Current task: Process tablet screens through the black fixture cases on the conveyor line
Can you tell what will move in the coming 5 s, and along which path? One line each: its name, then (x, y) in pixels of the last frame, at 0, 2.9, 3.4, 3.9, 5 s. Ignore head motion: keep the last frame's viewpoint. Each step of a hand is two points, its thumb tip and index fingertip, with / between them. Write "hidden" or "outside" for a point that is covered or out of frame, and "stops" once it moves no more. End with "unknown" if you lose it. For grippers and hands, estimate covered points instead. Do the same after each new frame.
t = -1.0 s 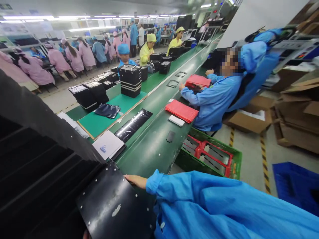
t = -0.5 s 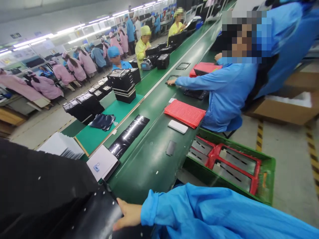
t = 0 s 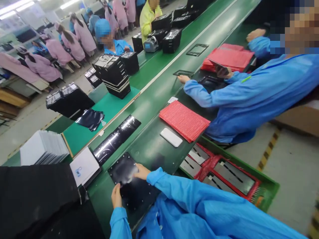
black hinged fixture case: (131, 183) (124, 186) stops
glossy black tablet screen: (126, 129) hidden hidden (141, 173) (134, 171)

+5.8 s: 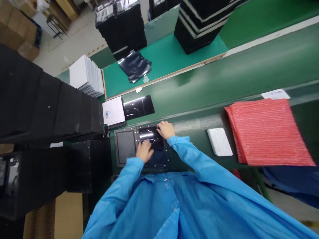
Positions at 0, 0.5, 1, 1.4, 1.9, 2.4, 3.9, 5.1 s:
black hinged fixture case: (140, 147) (140, 147) (139, 146) (149, 148) (151, 147) (151, 147) hidden hidden
black hinged fixture case: (77, 166) (77, 166) (77, 166) (77, 166) (77, 166) (107, 164) (144, 145) (144, 145)
small flat gray pry tool: (180, 142) (180, 142) (180, 142) (180, 142) (180, 142) (180, 142) (172, 143) (172, 141)
left hand: (151, 150)/(149, 142) (153, 167)/(157, 162) (119, 146)/(115, 142) (152, 175)/(151, 162) (108, 169)/(107, 159) (85, 177)/(90, 169) (168, 158)/(157, 143) (123, 146)/(137, 147)
right hand: (157, 129)/(157, 128) (152, 134)/(148, 130) (155, 171)/(151, 163) (153, 147)/(151, 145) (169, 140)/(168, 141) (110, 158)/(114, 148) (174, 147)/(173, 139) (163, 147)/(164, 145)

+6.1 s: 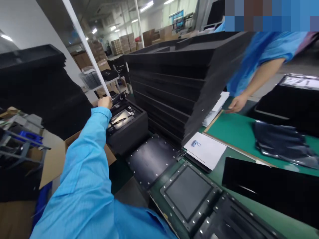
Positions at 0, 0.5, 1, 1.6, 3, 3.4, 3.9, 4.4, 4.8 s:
black hinged fixture case: (212, 209) (212, 209) (212, 209) (212, 209) (212, 209) (212, 209) (221, 224) outside outside
glossy black tablet screen: hidden hidden outside (232, 235) outside (241, 231) (237, 233) hidden hidden
tablet screen with metal backing: (116, 101) (117, 101) (122, 105) stops

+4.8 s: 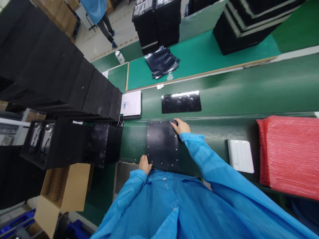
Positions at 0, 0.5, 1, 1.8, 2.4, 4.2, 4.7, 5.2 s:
black hinged fixture case: (162, 144) (158, 146) (152, 138) hidden hidden hidden hidden hidden
black hinged fixture case: (97, 145) (97, 142) (127, 147) (163, 140) (162, 143) (149, 142) stops
glossy black tablet screen: (181, 102) (181, 102) (181, 102) (181, 102) (181, 102) hidden hidden (167, 142)
small flat gray pry tool: (193, 141) (193, 141) (193, 141) (185, 142) (194, 146) stops
left hand: (150, 164)/(148, 158) (109, 143)/(108, 139) (116, 149)/(118, 144) (180, 159)/(170, 139) (159, 155)/(154, 134) unknown
right hand: (171, 123)/(172, 120) (153, 131)/(155, 126) (136, 141)/(141, 138) (185, 144)/(186, 137) (178, 159)/(173, 145) unknown

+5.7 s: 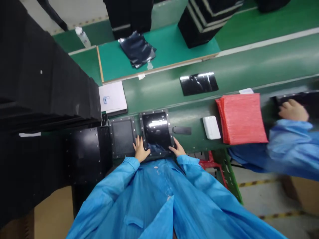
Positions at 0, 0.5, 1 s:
glossy black tablet screen: (157, 133) (163, 130) (157, 130)
left hand: (148, 144)/(142, 133) (148, 122)/(144, 117) (162, 156)/(165, 153)
right hand: (167, 142)/(169, 135) (164, 114)/(164, 110) (157, 120)/(151, 120)

